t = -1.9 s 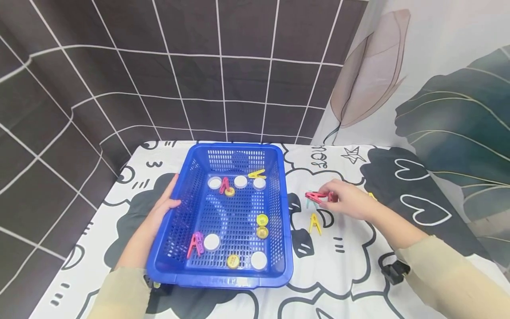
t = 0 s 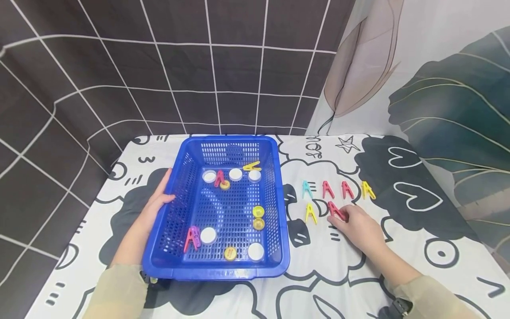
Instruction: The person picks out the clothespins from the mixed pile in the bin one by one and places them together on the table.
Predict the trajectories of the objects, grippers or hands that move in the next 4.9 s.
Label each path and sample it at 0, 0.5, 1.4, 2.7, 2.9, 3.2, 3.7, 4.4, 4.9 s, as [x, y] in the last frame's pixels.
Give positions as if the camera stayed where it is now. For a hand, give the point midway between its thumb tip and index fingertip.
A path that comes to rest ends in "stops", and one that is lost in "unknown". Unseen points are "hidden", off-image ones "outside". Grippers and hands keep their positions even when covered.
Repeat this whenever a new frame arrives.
right hand: [341, 220] [342, 213] [282, 163] [241, 154] [233, 155] [225, 156] [219, 170] [220, 186] [222, 188]

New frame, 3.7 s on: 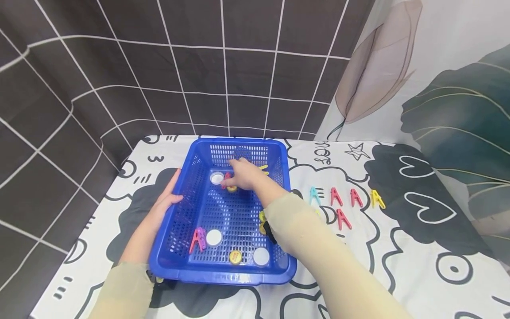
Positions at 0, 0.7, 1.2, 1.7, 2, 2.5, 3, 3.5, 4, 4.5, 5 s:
red clothespin: [226, 180] [226, 183] [227, 186] [227, 184] [228, 186] [226, 189] [226, 184] [240, 168] [311, 175] [349, 192] [364, 213]
right hand: [227, 172] [227, 188] [229, 190] [227, 187] [229, 191] [229, 192] [228, 186] [244, 171] [314, 178] [353, 194] [368, 214]

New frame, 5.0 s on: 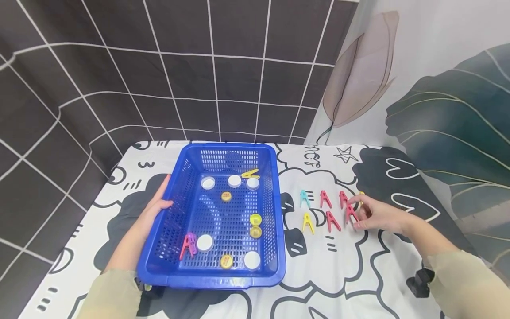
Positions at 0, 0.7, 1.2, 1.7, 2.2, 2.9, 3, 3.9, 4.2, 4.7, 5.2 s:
yellow clothespin: [250, 175] [250, 175] [250, 175] [250, 175] [250, 175] [250, 175] [250, 175] hidden hidden hidden [241, 196]
white bottle cap: [253, 183] [253, 183] [253, 183] [253, 183] [253, 183] [253, 183] [253, 183] hidden hidden hidden [248, 209]
right hand: [356, 215] [355, 225] [351, 206] [312, 179] [282, 165] [251, 164] [247, 165] unknown

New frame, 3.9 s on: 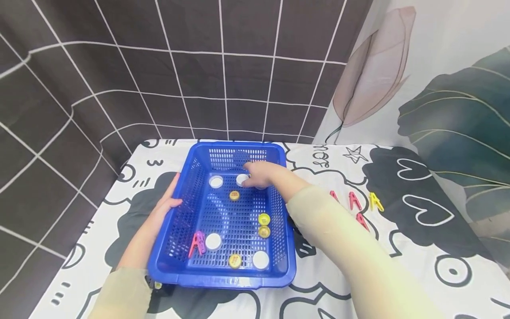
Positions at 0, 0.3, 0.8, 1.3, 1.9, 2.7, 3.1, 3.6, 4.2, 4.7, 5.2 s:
yellow clothespin: hidden hidden hidden [249, 196] [246, 197] [247, 200] [247, 199] [245, 201] [236, 186] [260, 173] [317, 178]

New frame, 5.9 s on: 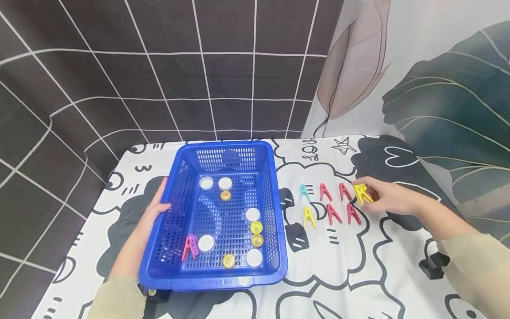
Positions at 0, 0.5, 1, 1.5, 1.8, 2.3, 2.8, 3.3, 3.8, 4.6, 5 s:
yellow clothespin: [363, 195] [373, 207] [375, 212] stops
right hand: [362, 197] [372, 210] [375, 215] [375, 211] [370, 198] [320, 184] [269, 186] [243, 195] [217, 205] [196, 226] [195, 245]

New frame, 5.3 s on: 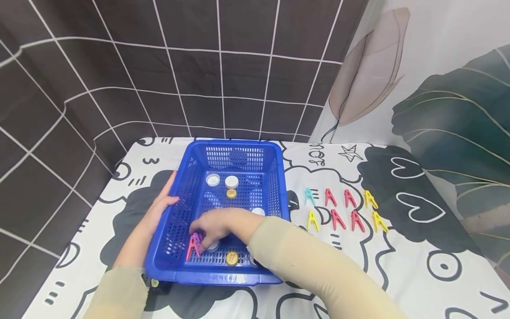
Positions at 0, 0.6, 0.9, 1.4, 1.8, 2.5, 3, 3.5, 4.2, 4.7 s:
red clothespin: [193, 247] [193, 255] [198, 256] [199, 255] [199, 245] [198, 249] [199, 250] [198, 250] [198, 236] [205, 219]
purple clothespin: [198, 240] [205, 254] [216, 252] [220, 254] stops
white bottle cap: [213, 245] [222, 248] [228, 249] [231, 247] stops
right hand: [199, 245] [204, 251] [208, 250] [204, 258] [201, 240] [200, 251] [204, 255] [205, 251] [204, 238] [211, 219]

